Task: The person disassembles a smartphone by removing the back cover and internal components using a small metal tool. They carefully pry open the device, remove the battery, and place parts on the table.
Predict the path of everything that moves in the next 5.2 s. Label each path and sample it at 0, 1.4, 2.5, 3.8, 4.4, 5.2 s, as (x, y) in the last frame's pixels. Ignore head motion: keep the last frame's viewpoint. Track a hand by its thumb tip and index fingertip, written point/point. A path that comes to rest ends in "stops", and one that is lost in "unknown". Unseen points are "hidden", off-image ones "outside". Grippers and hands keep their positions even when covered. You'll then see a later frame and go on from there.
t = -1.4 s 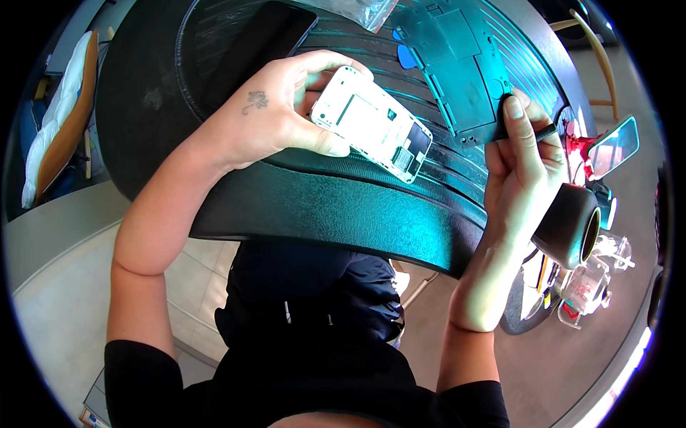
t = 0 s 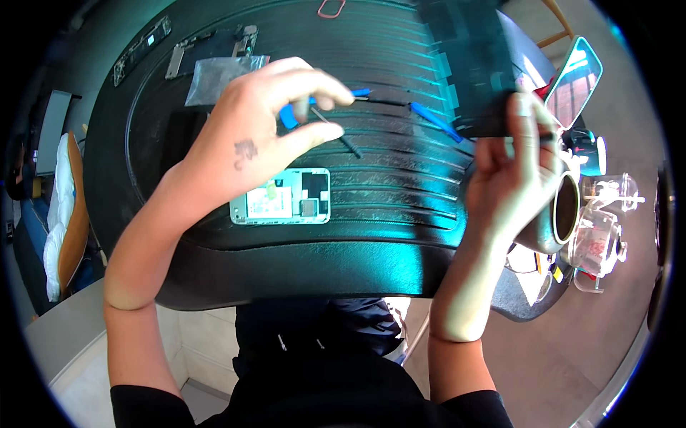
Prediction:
black phone back cover: (469, 59) (264, 140) (266, 150) (261, 155) (210, 197) (275, 136)
small black-handled tool: (546, 137) (395, 152) (389, 148) (363, 193) hidden hidden
left hand: (326, 133)/(343, 102) (255, 188)/(263, 163) (215, 155)/(226, 137) (226, 157)/(219, 125) (215, 179)/(278, 168) (241, 187)/(250, 129)
right hand: (522, 100)/(519, 98) (355, 155)/(341, 146) (347, 146)/(342, 144) (340, 158)/(326, 163) (266, 228)/(238, 165) (307, 194)/(314, 173)

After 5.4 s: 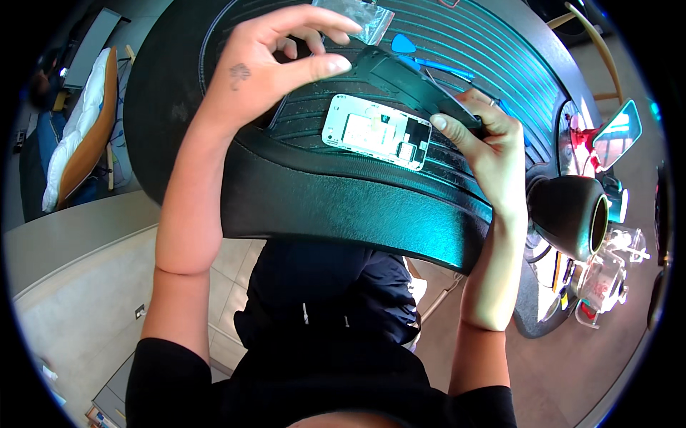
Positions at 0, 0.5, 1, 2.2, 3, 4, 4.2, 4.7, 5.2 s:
white opened smartphone body: (377, 132) (377, 132) (377, 132) (377, 132) (377, 132) (393, 94) (386, 93) (383, 94) (381, 88)
black phone back cover: (416, 91) (395, 88) (397, 97) (392, 102) (414, 81) (434, 69) (419, 79) (414, 84) (410, 94)
small black-handled tool: (482, 132) (478, 119) (480, 125) (478, 127) (493, 119) (495, 144) (486, 153) (484, 163) (478, 168)
left hand: (341, 69)/(355, 41) (336, 79)/(336, 64) (342, 87)/(341, 75) (342, 97)/(344, 83) (339, 140)/(366, 57) (371, 74)/(371, 53) (369, 81)/(365, 53) (360, 78)/(356, 57) (359, 73)/(357, 55)
right hand: (434, 121)/(442, 115) (434, 112)/(447, 110) (437, 120)/(445, 107) (437, 125)/(441, 108) (456, 97)/(455, 87) (466, 111)/(467, 89) (455, 119)/(456, 94) (459, 131)/(458, 105) (446, 139)/(444, 114)

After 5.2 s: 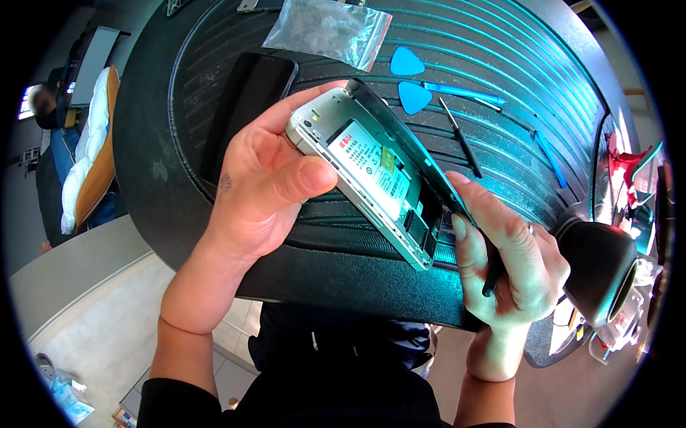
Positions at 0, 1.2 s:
black phone back cover: (416, 155) (403, 161)
left hand: (322, 172)/(345, 88) (334, 155)/(347, 93)
right hand: (460, 222)/(462, 190) (434, 232)/(443, 189)

